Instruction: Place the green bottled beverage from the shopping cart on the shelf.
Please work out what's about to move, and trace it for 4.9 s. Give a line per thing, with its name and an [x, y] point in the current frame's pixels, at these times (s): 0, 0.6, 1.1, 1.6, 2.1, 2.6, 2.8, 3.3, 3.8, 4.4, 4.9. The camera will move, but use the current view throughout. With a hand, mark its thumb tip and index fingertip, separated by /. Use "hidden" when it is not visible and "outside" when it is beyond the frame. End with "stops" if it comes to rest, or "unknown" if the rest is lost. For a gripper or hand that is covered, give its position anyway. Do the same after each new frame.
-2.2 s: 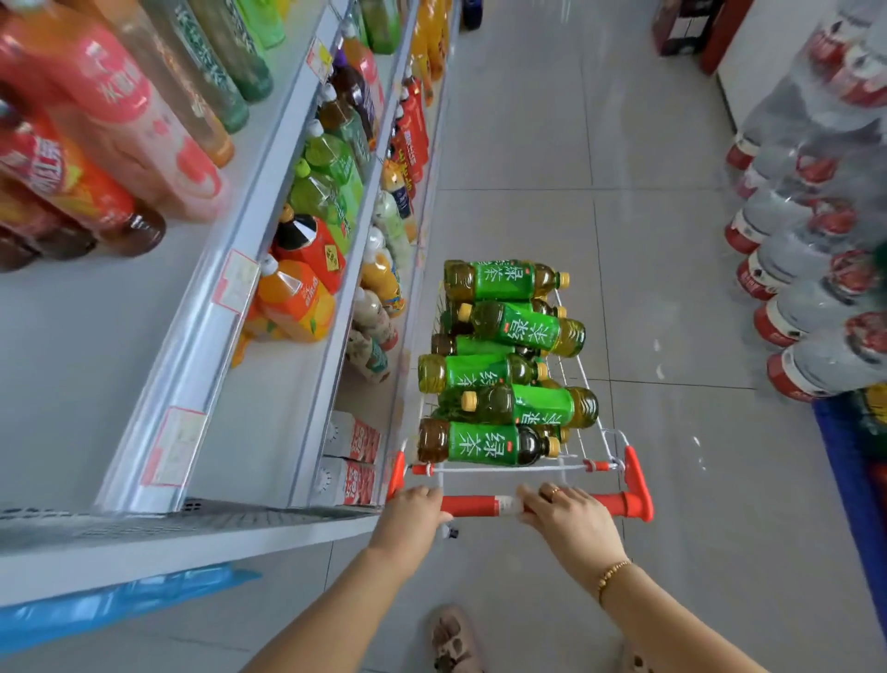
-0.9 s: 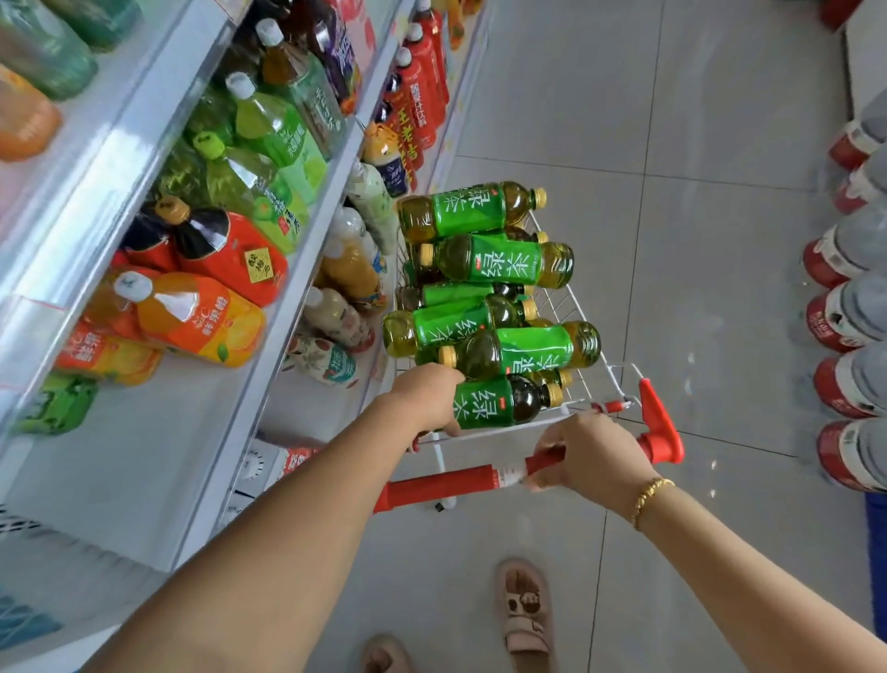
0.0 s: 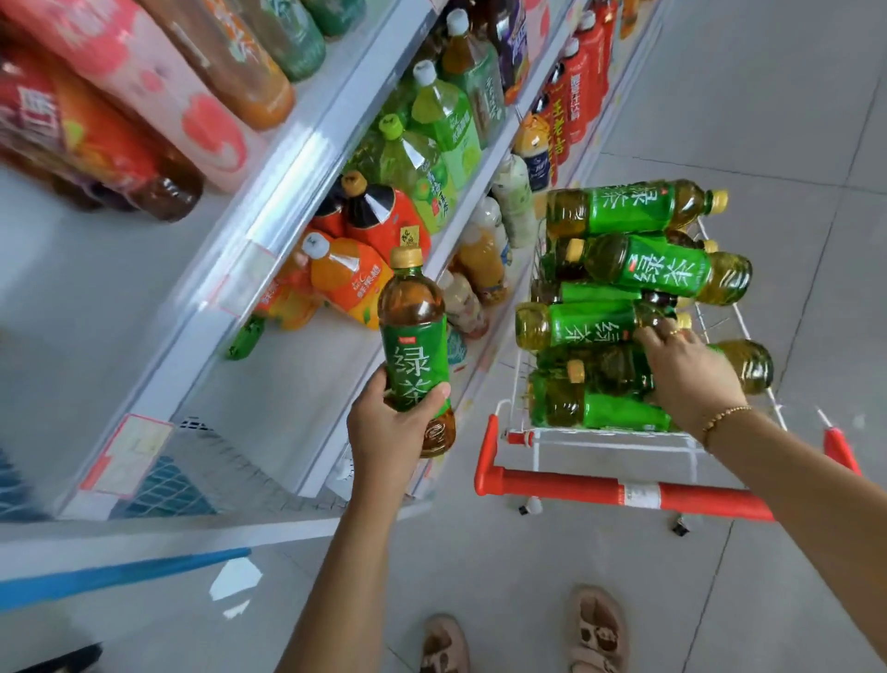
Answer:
dark green tea bottle: [416, 358] [350, 389] outside outside outside outside outside outside outside stops
green tea bottle: [672, 368] [622, 345] [70, 200] outside [31, 243] [16, 205] outside outside outside outside outside
left hand: [447, 388]/[419, 371] [402, 424]/[346, 390] [26, 401]/outside [40, 339]/outside [57, 328]/outside [27, 267]/outside [30, 273]/outside [0, 255]/outside outside outside outside
right hand: [666, 381]/[644, 331] [626, 385]/[641, 326] [70, 326]/[126, 171] outside [66, 295]/[61, 226] [40, 236]/[49, 195] [18, 236]/[37, 202] [42, 228]/[54, 196] [66, 224]/[61, 204] [57, 250]/[65, 252] [52, 262]/[66, 233]

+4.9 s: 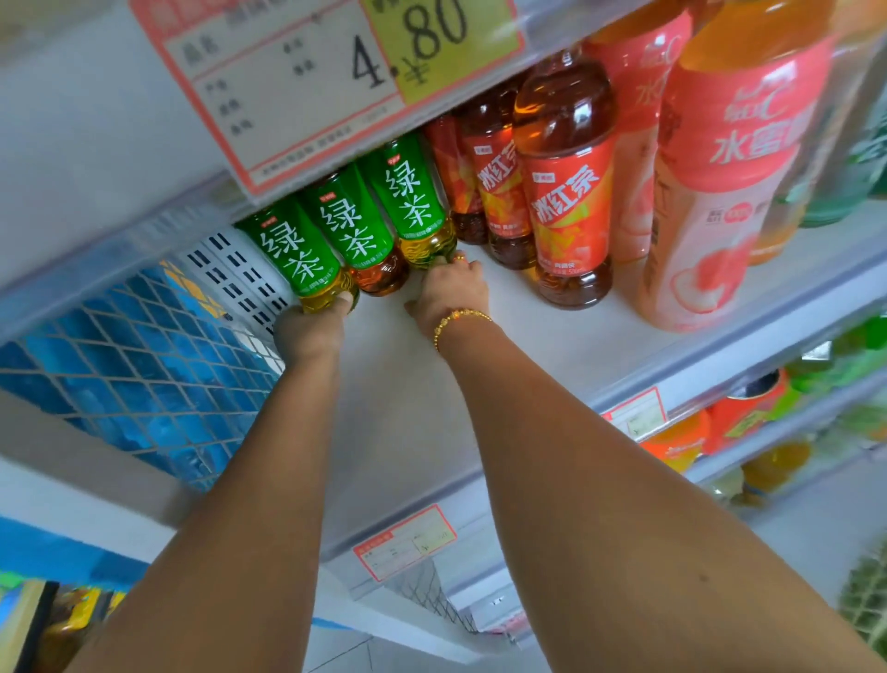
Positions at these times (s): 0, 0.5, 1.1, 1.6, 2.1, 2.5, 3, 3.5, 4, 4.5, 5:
green tea bottle: [409, 194] [420, 208] [420, 208] [420, 208] [420, 208] [420, 208] [420, 208] hidden hidden hidden hidden
green tea bottle: outside outside outside outside outside [468, 477] [338, 342] [372, 292] [381, 265] [383, 274] [391, 250]
green tea bottle: outside outside outside outside outside [868, 464] [500, 271] [460, 250] [444, 231] [443, 244] [455, 218]
green tea bottle: [298, 254] [318, 280] stops
left hand: [341, 292]/[333, 304] [658, 522]/[642, 543] outside outside outside [494, 531]/[412, 424] [392, 360]/[330, 326] [413, 346]/[384, 328] [407, 295]/[385, 302] [401, 298]/[381, 300] [711, 450]/[656, 528]
right hand: [419, 281]/[438, 258] [791, 443]/[799, 438] outside outside outside [786, 554]/[784, 493] [470, 349]/[521, 278] [458, 321]/[502, 247] [451, 291]/[481, 252] [458, 287]/[488, 234] outside

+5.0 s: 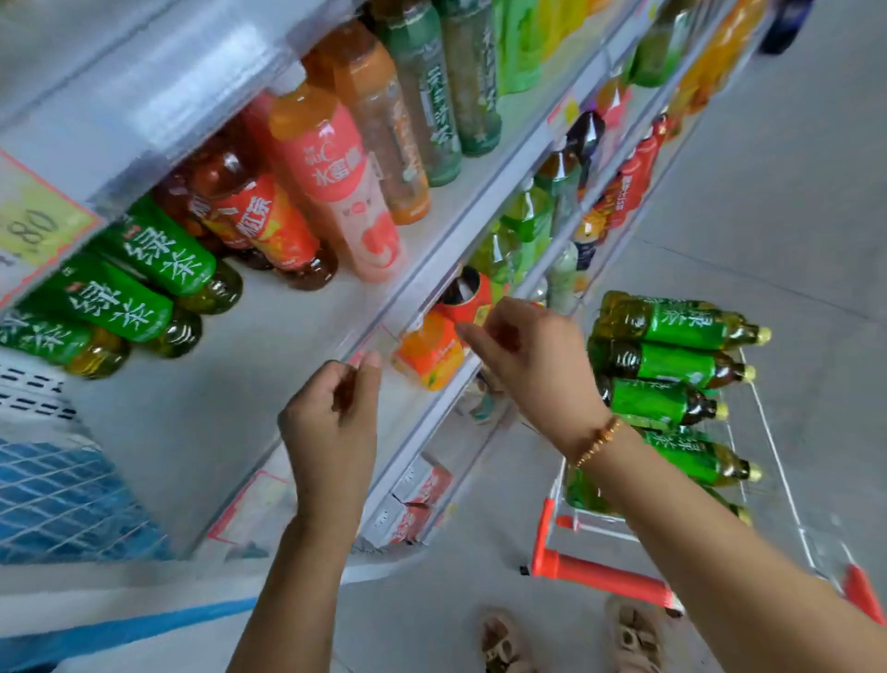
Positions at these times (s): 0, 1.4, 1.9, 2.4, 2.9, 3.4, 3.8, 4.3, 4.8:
green tea bottle: [686, 458] [700, 451] [711, 449] [749, 450] [788, 446] [520, 296] [221, 293] [211, 303] [200, 270]
dark green tea bottle: [654, 402] [654, 402] [654, 396] [640, 444] [627, 445] [274, 443] [146, 401] [107, 389] [67, 364]
left hand: [369, 355]/[360, 408] [692, 473]/[669, 432] [645, 392]/[630, 374] [625, 463]/[617, 425] [615, 478]/[596, 441] [356, 481]/[283, 464] [216, 416]/[151, 418] [175, 390]/[120, 410] [123, 363]/[69, 384]
right hand: [458, 327]/[489, 348] [694, 438]/[701, 456] [699, 434]/[705, 442] [728, 440]/[744, 441] [759, 443]/[771, 427] [477, 343]/[511, 270] [209, 336]/[214, 247] [236, 355]/[248, 294] [225, 322]/[245, 268]

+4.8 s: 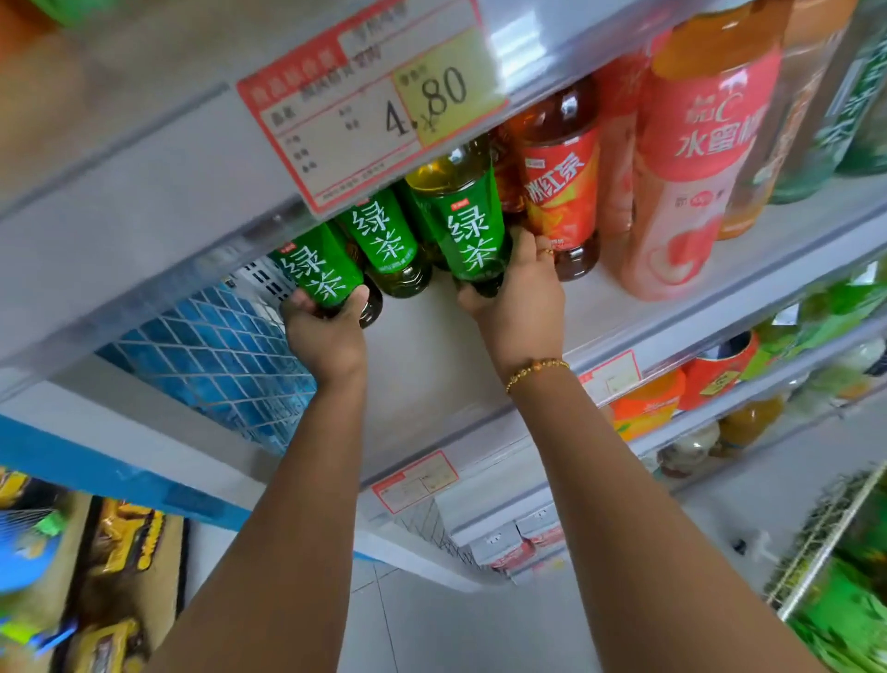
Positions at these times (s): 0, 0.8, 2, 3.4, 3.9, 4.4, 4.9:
green tea bottle: hidden hidden outside outside [357, 390] [339, 330] [342, 312]
dark green tea bottle: outside outside outside outside [581, 355] [410, 286] [409, 283]
left hand: [360, 287]/[315, 289] [408, 327]/[408, 323] outside outside/[781, 554] [433, 414]/[361, 394] [390, 355]/[345, 339] [386, 357]/[346, 337]
right hand: [463, 283]/[503, 234] [476, 284]/[506, 236] outside outside [500, 389]/[623, 261] [389, 332]/[445, 255] [419, 335]/[459, 296]

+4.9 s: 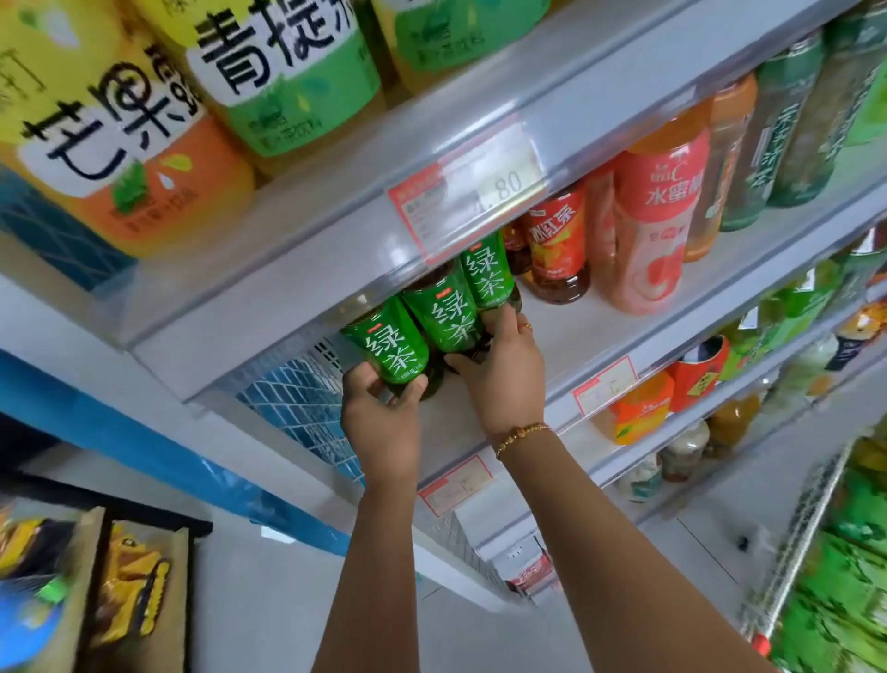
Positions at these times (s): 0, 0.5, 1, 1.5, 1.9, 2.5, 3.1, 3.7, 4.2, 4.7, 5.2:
dark green tea bottle: [443, 312] [436, 310] [446, 293] [446, 293] [446, 293] [446, 293] [446, 293] [446, 293] hidden hidden hidden
green tea bottle: outside outside outside outside outside outside outside [499, 396] [457, 338] [456, 332] [451, 329]
green tea bottle: outside outside outside outside outside outside outside [771, 267] [526, 304] [521, 296] [512, 292]
left hand: [421, 378]/[385, 363] [406, 365]/[376, 347] [553, 409]/[551, 428] outside outside outside outside/[861, 440] [535, 436]/[472, 382] [495, 360]/[447, 335] [488, 384]/[448, 356] [483, 376]/[439, 351]
right hand: [450, 356]/[481, 321] [446, 341]/[467, 310] [631, 364]/[654, 390] outside outside outside outside [746, 320]/[829, 214] [515, 300]/[517, 222] [521, 355]/[543, 290] [520, 340]/[535, 272]

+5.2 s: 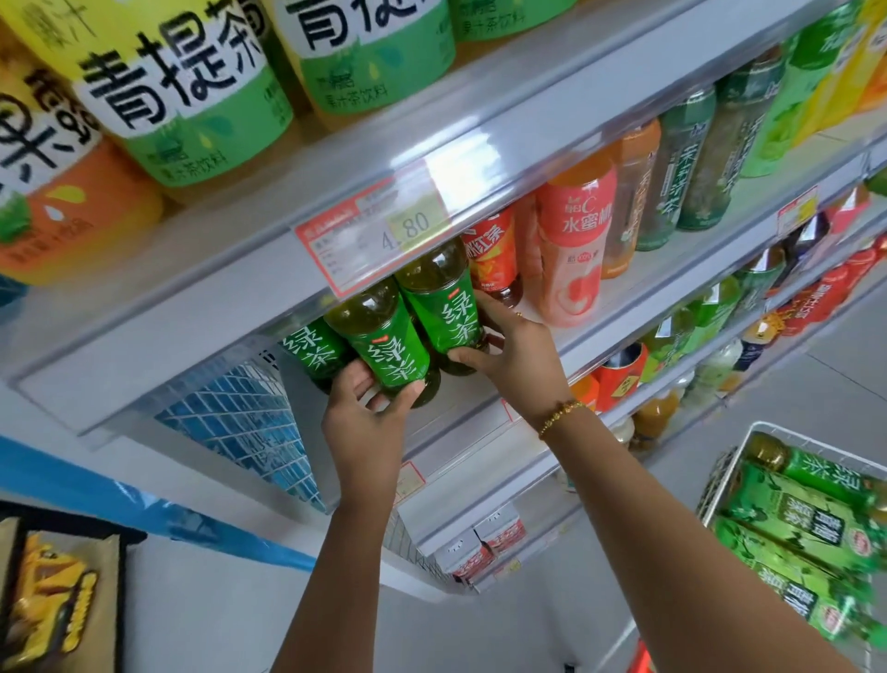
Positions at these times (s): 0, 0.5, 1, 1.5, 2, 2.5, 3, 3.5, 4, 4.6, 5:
green tea bottle: [820, 472] [820, 472] [820, 472] [834, 473] [858, 459] outside [596, 457] [311, 401] [320, 378] [330, 381] hidden
left hand: [415, 386]/[374, 360] [528, 437]/[521, 451] [853, 538]/[832, 492] [819, 531]/[815, 476] [817, 513]/[805, 479] outside [626, 535]/[536, 462] [367, 421]/[304, 408] [369, 391]/[313, 387] [556, 519]/[546, 529] [671, 573]/[649, 532]
right hand: [451, 351]/[466, 286] [640, 385]/[659, 411] outside [880, 487]/[881, 487] outside outside [564, 386]/[590, 354] [498, 424]/[503, 379] [499, 411]/[501, 368] [623, 457]/[621, 454] [824, 634]/[849, 637]

